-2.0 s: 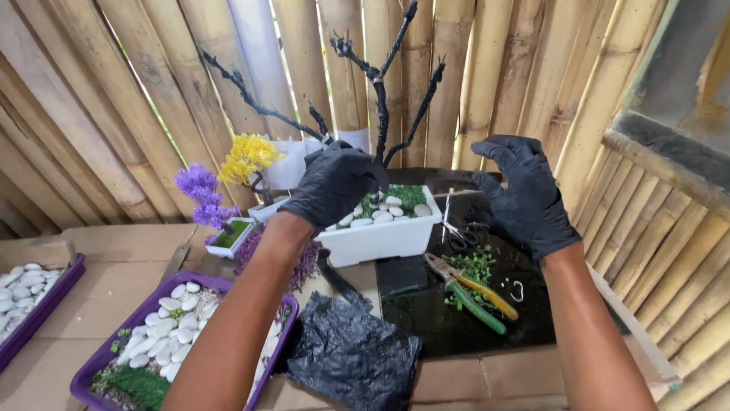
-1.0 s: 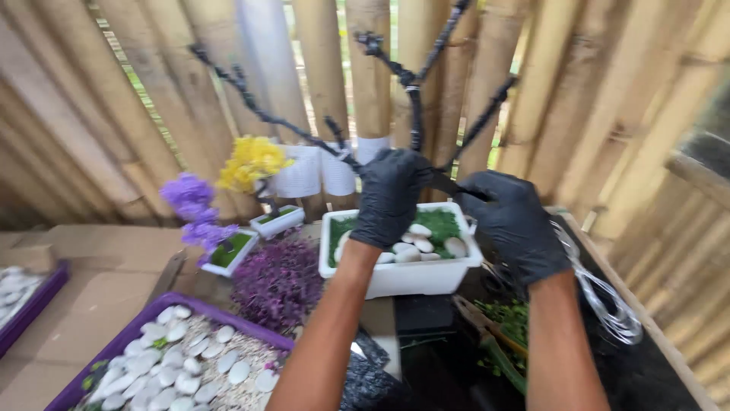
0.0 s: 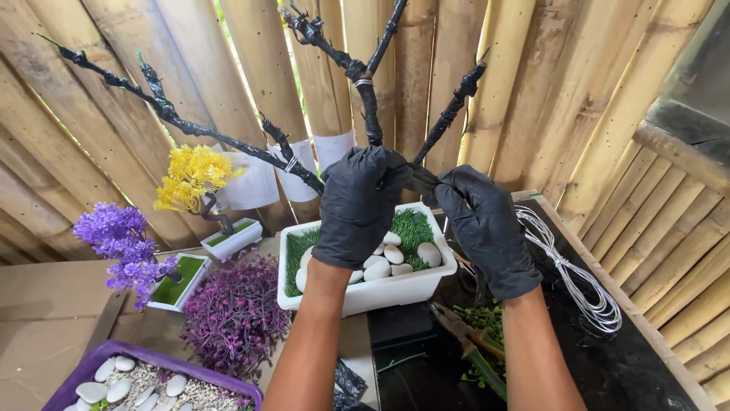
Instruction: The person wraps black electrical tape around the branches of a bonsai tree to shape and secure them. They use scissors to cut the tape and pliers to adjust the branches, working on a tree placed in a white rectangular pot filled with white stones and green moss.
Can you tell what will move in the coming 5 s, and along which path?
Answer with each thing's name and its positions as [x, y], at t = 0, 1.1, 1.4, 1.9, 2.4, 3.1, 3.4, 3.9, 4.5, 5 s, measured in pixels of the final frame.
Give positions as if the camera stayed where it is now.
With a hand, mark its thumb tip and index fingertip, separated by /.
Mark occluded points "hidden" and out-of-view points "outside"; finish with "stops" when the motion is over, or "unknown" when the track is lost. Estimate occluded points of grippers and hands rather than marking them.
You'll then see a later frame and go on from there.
black tape strip: [425, 180] [420, 162] [421, 164] [417, 165] [421, 165] [428, 165] [427, 164] [429, 169] [437, 171] [412, 168]
left hand: [406, 168]/[400, 175] [408, 162]/[398, 136] [409, 163]/[400, 148] [399, 161]/[391, 163] [399, 164]/[397, 153] [405, 164]/[393, 163] [407, 165]/[391, 168] [414, 161]/[388, 154] [413, 164]/[395, 170] [371, 162]/[382, 151]
right hand: [437, 185]/[432, 190] [430, 158]/[435, 146] [426, 160]/[433, 146] [421, 166]/[430, 152] [423, 167]/[442, 154] [423, 170]/[439, 156] [430, 167]/[445, 157] [432, 172]/[444, 163] [410, 171]/[428, 142] [425, 168]/[416, 155]

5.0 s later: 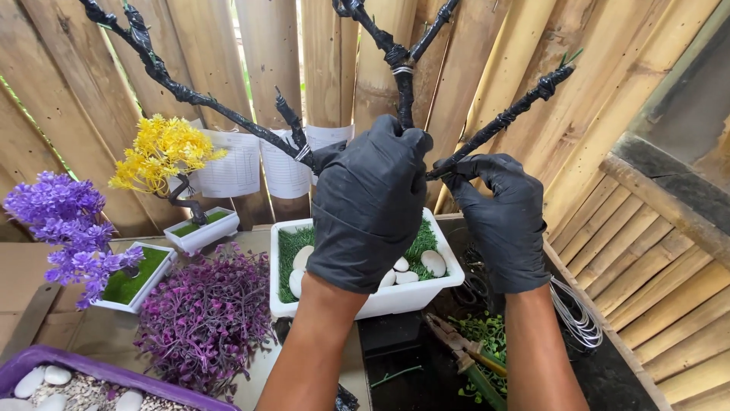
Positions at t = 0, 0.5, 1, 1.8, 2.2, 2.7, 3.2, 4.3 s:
black tape strip: [445, 174] [450, 172] [450, 174] [442, 161] [444, 158] [439, 156] [512, 155] [450, 150]
left hand: [405, 162]/[421, 150] [448, 201]/[433, 177] [435, 198]/[439, 174] [429, 190]/[441, 166] [436, 183]/[441, 168] [441, 179]/[439, 170] [439, 176]/[439, 167] [431, 188]/[439, 174]
right hand: [451, 175]/[445, 160] [447, 175]/[455, 161] [449, 176]/[456, 164] [433, 153]/[435, 153] [432, 138]/[434, 139] [420, 122]/[422, 116] [521, 155]/[604, 73] [428, 193]/[462, 151]

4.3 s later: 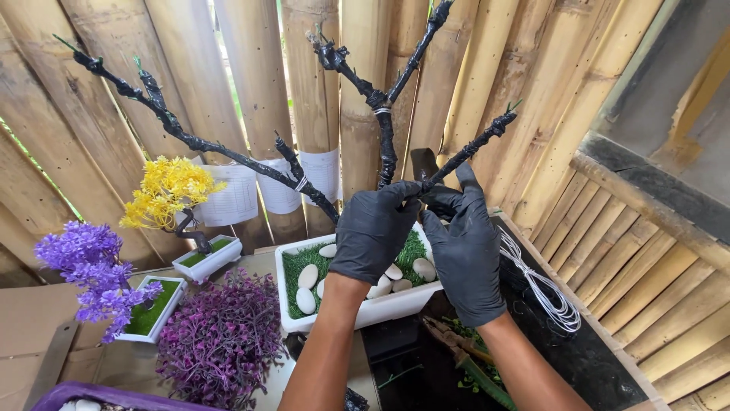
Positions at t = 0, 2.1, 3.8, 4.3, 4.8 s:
black tape strip: [424, 169] [414, 188] [413, 190] [410, 186] [421, 181]
right hand: [409, 207]/[434, 170] [421, 184]/[435, 177] [418, 186]/[435, 181] [414, 180]/[433, 175] [414, 177]/[430, 172]

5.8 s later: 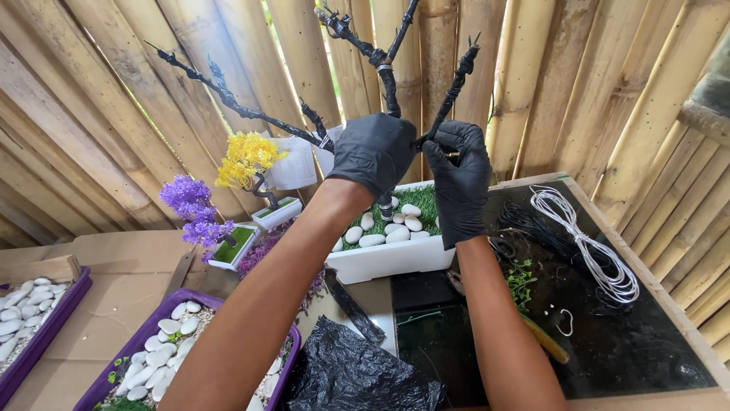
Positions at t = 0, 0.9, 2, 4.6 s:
black tape strip: [420, 143] [412, 138] [402, 165] [429, 159]
left hand: [419, 142]/[405, 140] [423, 159]/[404, 161] [444, 189]/[425, 190] [441, 203]/[435, 203]
right hand: [427, 134]/[441, 127] [425, 135]/[441, 125] [412, 142]/[428, 124] outside

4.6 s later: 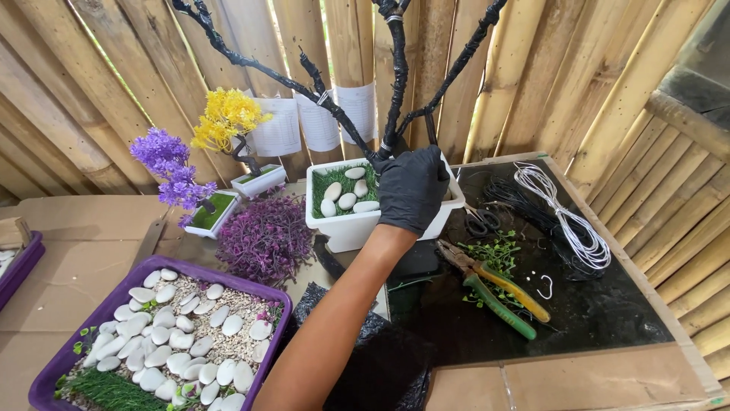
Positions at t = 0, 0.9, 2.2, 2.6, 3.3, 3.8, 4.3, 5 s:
black tape strip: [431, 130] [432, 123] [440, 162] [455, 166] [459, 165] [459, 167] [460, 171] [445, 108]
left hand: [440, 176]/[435, 176] [449, 173]/[437, 174] [431, 113]/[424, 109] [439, 114]/[428, 111] [439, 107]/[431, 110] [437, 115]/[430, 109] [428, 114]/[424, 111] [424, 111]/[421, 112]
right hand: outside/[435, 406] [421, 122]/[440, 108] [438, 113]/[446, 112] [436, 108]/[442, 109] [437, 107]/[445, 108] [449, 100]/[456, 97] [441, 112]/[455, 111] [444, 96]/[454, 94]

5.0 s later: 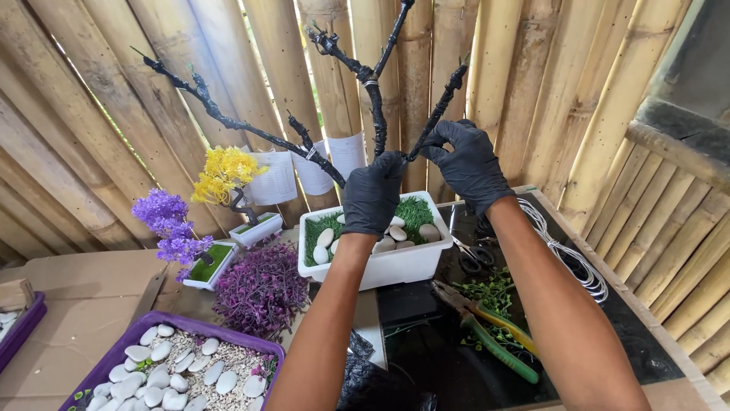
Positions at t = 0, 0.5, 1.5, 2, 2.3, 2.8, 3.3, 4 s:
black tape strip: [420, 154] [414, 149] [424, 159] [427, 157] [409, 138] [404, 146] [400, 164] [404, 168]
left hand: [400, 158]/[398, 158] [399, 160]/[399, 158] [393, 148]/[398, 135] [397, 146]/[393, 143] [386, 145]/[386, 144] [383, 165]/[396, 147] [400, 180]/[396, 193] [419, 192]/[410, 193]
right hand: [418, 143]/[426, 141] [405, 137]/[409, 135] [390, 139]/[396, 130] [392, 138]/[410, 105] [391, 145]/[408, 98] [391, 155]/[405, 99] [396, 153]/[407, 100] [400, 171]/[409, 169]

